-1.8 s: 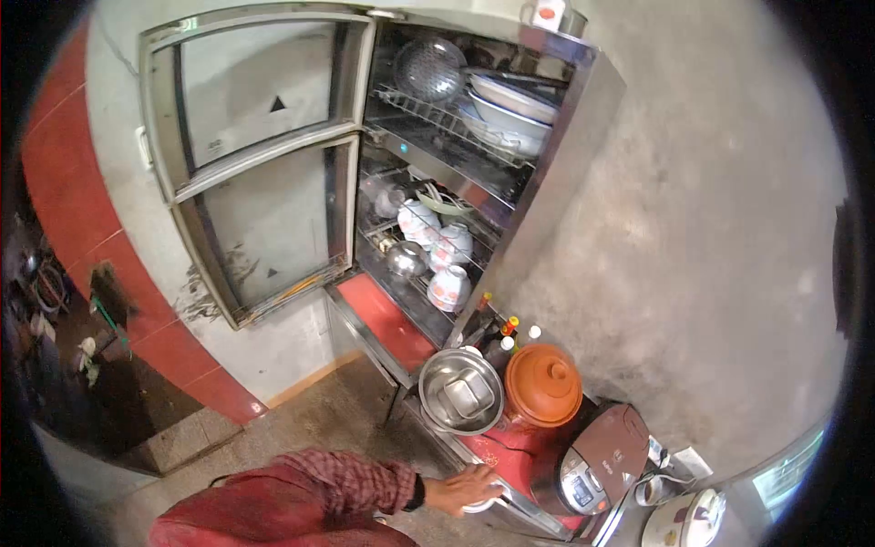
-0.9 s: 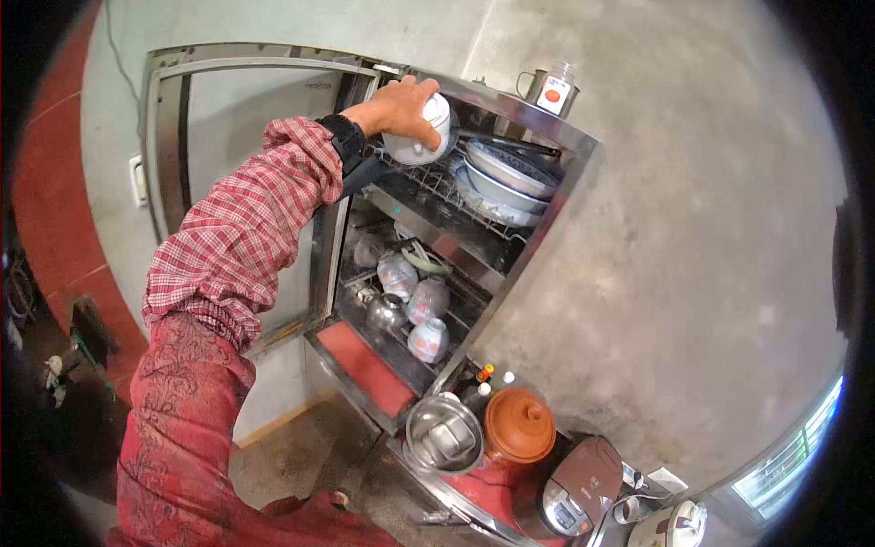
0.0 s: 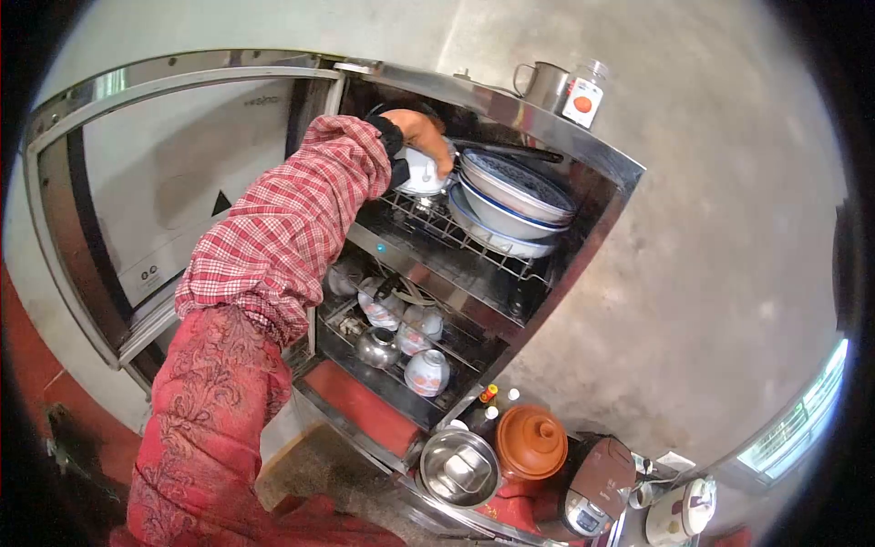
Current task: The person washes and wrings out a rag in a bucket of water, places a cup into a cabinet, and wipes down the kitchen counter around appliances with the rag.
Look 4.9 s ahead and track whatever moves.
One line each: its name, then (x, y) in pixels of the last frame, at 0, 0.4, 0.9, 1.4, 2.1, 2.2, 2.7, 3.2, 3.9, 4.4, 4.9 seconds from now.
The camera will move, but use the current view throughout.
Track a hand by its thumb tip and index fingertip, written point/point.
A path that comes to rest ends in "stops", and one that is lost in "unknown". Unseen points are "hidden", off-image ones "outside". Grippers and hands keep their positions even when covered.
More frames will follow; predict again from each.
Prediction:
small white cup: (425, 168) (419, 175) (457, 195) hidden hidden hidden hidden hidden hidden hidden hidden
gray rag: hidden hidden outside (543, 536) outside outside outside outside outside stops
metal counter cabinet door: hidden hidden outside outside outside outside (539, 543) outside outside stops
left hand: (451, 177)/(434, 174) (450, 185)/(434, 173) (400, 227)/(409, 190) (428, 531)/(428, 529) outside outside outside/(523, 540) outside outside stops
right hand: (455, 485)/(461, 484) outside outside (546, 541)/(551, 540) outside outside outside outside outside stops

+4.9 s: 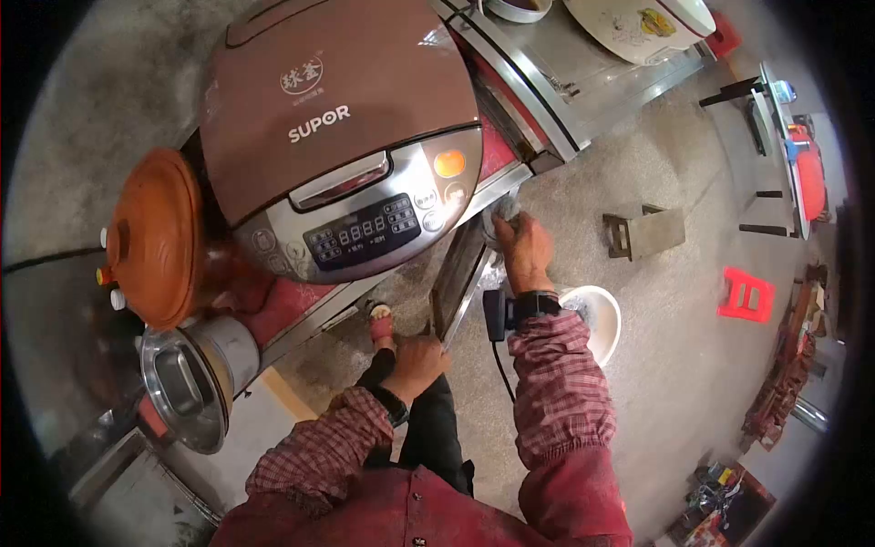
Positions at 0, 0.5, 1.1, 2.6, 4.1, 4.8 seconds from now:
gray rag: (500, 217) (499, 224) (474, 291) (471, 321) stops
metal counter cabinet door: (461, 279) (463, 280) (476, 257) (493, 252) stops
left hand: (448, 354)/(437, 353) (453, 355)/(440, 357) (458, 354)/(444, 353) (488, 267)/(483, 262) (501, 246)/(496, 245) (499, 242)/(496, 245)
right hand: (501, 229)/(516, 238) (502, 233)/(517, 239) (479, 296)/(496, 295) (477, 332)/(495, 328) (465, 335)/(500, 303) (468, 336)/(499, 305)

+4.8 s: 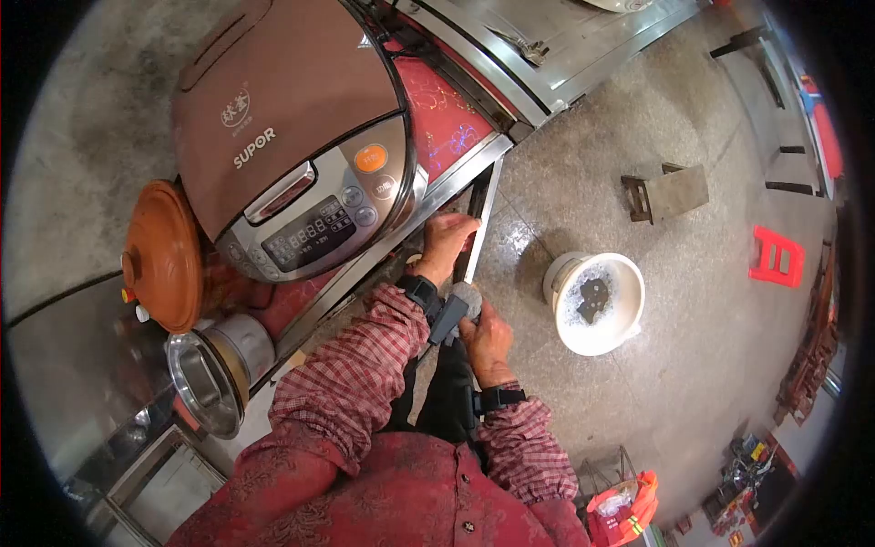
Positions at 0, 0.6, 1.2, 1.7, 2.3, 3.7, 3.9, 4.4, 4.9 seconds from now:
gray rag: (466, 299) (464, 303) (480, 264) (488, 246) (475, 338) (467, 331) stops
left hand: (484, 219)/(483, 222) (462, 241)/(465, 240) (471, 332)/(460, 326) (474, 332)/(467, 325) (477, 311)/(478, 305) (479, 293)/(477, 293) (478, 296)/(476, 293) (480, 292)/(479, 287) (485, 275)/(482, 271)
right hand: (466, 315)/(494, 282) (465, 314)/(494, 280) (481, 269)/(501, 266) (491, 251)/(510, 252) (474, 349)/(493, 339) (459, 337)/(487, 323) stops

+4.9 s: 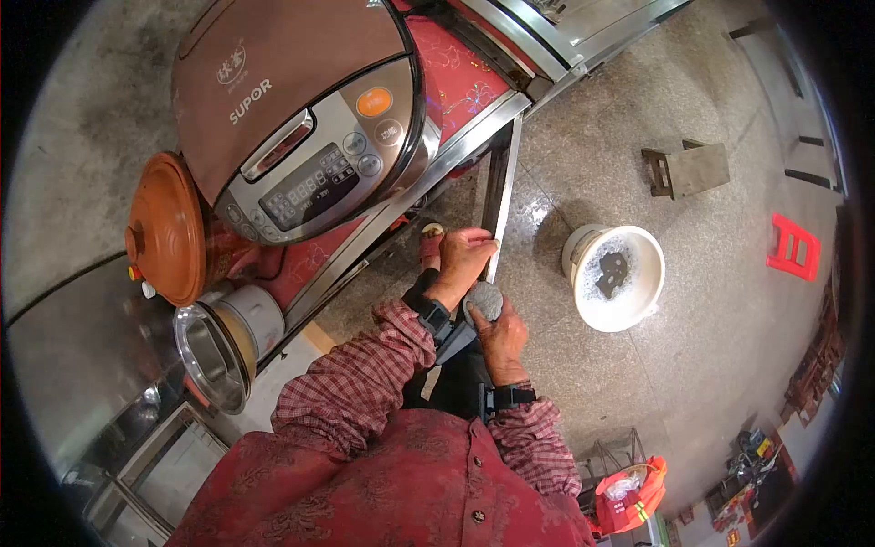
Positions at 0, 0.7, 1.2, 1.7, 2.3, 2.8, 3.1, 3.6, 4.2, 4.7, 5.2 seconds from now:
gray rag: (483, 301) (482, 300) (481, 301) (517, 246) (518, 145) (523, 140) (518, 172) (507, 109) (531, 269) (545, 258) (631, 244)
metal counter cabinet door: (502, 198) (504, 200) (504, 199) (506, 191) (494, 205) (495, 203) (487, 202) (485, 202) (460, 194) (445, 175) (448, 179)
left hand: (503, 239)/(500, 236) (505, 243)/(503, 236) (504, 234)/(503, 229) (510, 288)/(498, 257) (500, 286)/(489, 256) (507, 286)/(495, 263) (504, 280)/(493, 257) (493, 279)/(486, 261) (431, 259)/(427, 242) (415, 252)/(413, 242) (407, 247)/(404, 239)
right hand: (476, 310)/(506, 290) (477, 311)/(506, 287) (477, 310)/(510, 283) (513, 253)/(536, 251) (514, 139)/(538, 149) (517, 137)/(540, 153) (517, 161)/(534, 171) (499, 98)/(529, 111) (535, 257)/(550, 260) (557, 247)/(556, 258) (651, 232)/(626, 235)

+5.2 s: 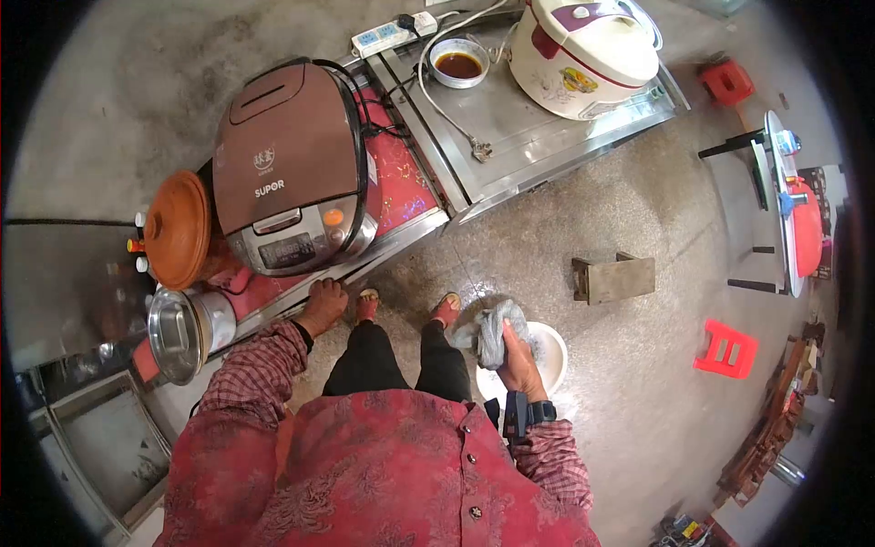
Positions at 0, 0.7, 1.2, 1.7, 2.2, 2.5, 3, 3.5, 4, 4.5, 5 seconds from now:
gray rag: (496, 330) (459, 298) (445, 280) (436, 260) (441, 271) (440, 265) (444, 267) (441, 266) (444, 260) (446, 272) (459, 274)
left hand: (342, 300)/(342, 293) (443, 290)/(448, 292) (424, 240)/(425, 229) (439, 203)/(445, 183) (435, 229)/(439, 206) (441, 208)/(445, 194) (440, 204)/(443, 190) (437, 205)/(438, 189) (438, 205)/(438, 185) (419, 245)/(430, 231) (429, 244)/(439, 236)
right hand: (511, 324)/(496, 323) (486, 285)/(463, 291) (462, 294)/(465, 308) (447, 236)/(450, 252) (451, 261)/(454, 275) (451, 244)/(452, 260) (453, 242)/(456, 259) (452, 237)/(452, 254) (456, 236)/(455, 250) (467, 288)/(468, 299) (481, 305)/(490, 286)

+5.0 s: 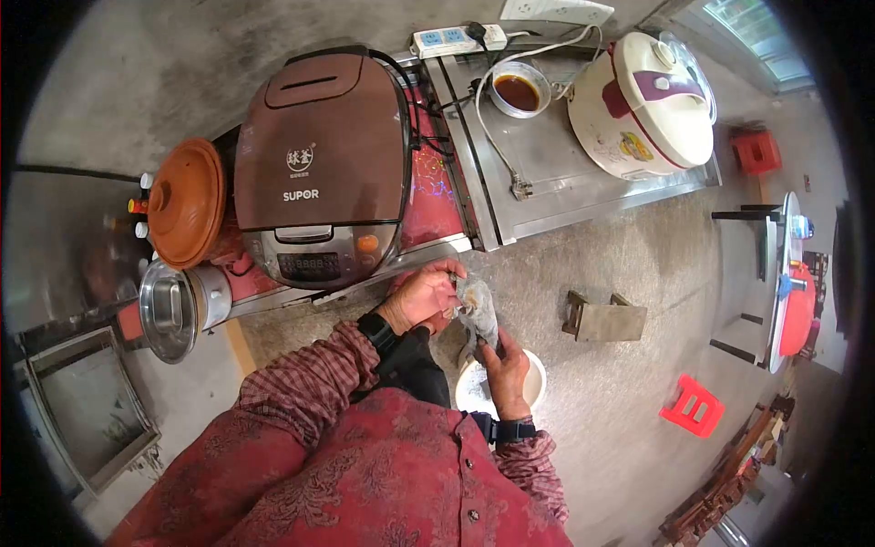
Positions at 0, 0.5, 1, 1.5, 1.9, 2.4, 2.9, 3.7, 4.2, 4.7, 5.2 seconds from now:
gray rag: (476, 312) (457, 314) (457, 282) (460, 258) (454, 279) (454, 284) (446, 319) (447, 311) (446, 306) stops
left hand: (454, 279)/(465, 272) (442, 262)/(448, 250) (462, 228)/(457, 205) (462, 210)/(469, 194) (456, 239)/(466, 223) (462, 229)/(471, 217) (462, 204)/(458, 210) (455, 198)/(458, 202) (453, 195)/(455, 196) (462, 212)/(458, 198) (460, 211)/(459, 199)
right hand: (490, 345)/(501, 327) (474, 340)/(476, 334) (457, 290)/(469, 295) (461, 264)/(471, 275) (456, 297)/(462, 300) (457, 293)/(466, 301) (457, 302)/(461, 310) stops

